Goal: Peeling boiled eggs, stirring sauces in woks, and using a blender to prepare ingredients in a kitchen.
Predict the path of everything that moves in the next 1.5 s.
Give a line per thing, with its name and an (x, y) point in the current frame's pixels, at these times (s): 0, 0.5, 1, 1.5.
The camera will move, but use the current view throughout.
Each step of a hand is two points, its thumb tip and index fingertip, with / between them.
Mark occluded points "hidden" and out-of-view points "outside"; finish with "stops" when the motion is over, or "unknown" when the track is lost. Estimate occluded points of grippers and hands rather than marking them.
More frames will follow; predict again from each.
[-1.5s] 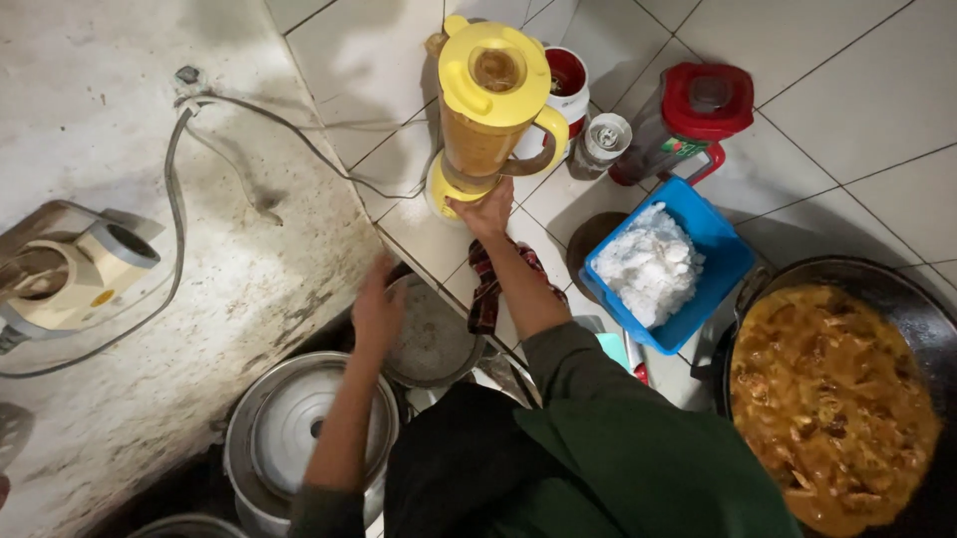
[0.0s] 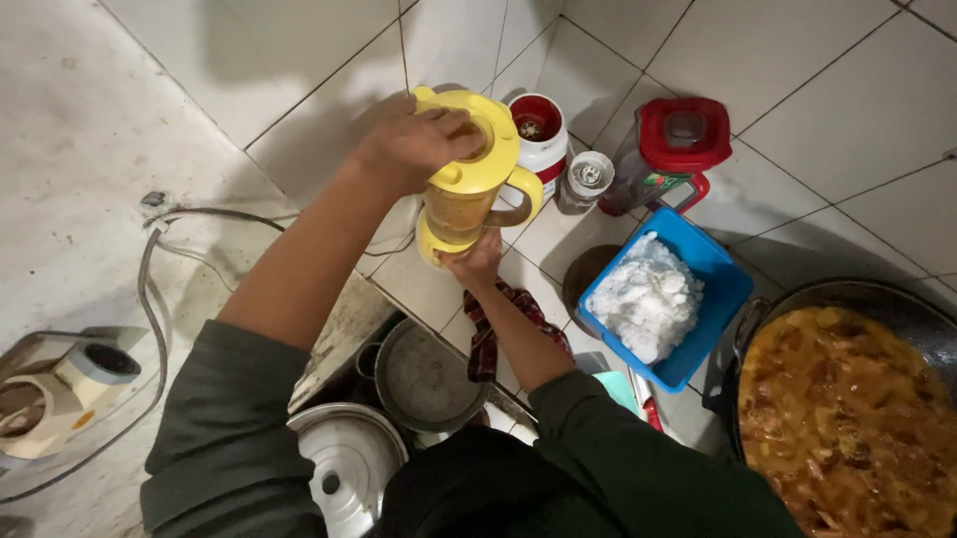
yellow blender lid: (470, 140) (473, 129) (478, 121) (470, 136)
left hand: (440, 169)/(480, 140) (421, 153)/(458, 127) (420, 139)/(430, 126) (412, 161)/(426, 167)

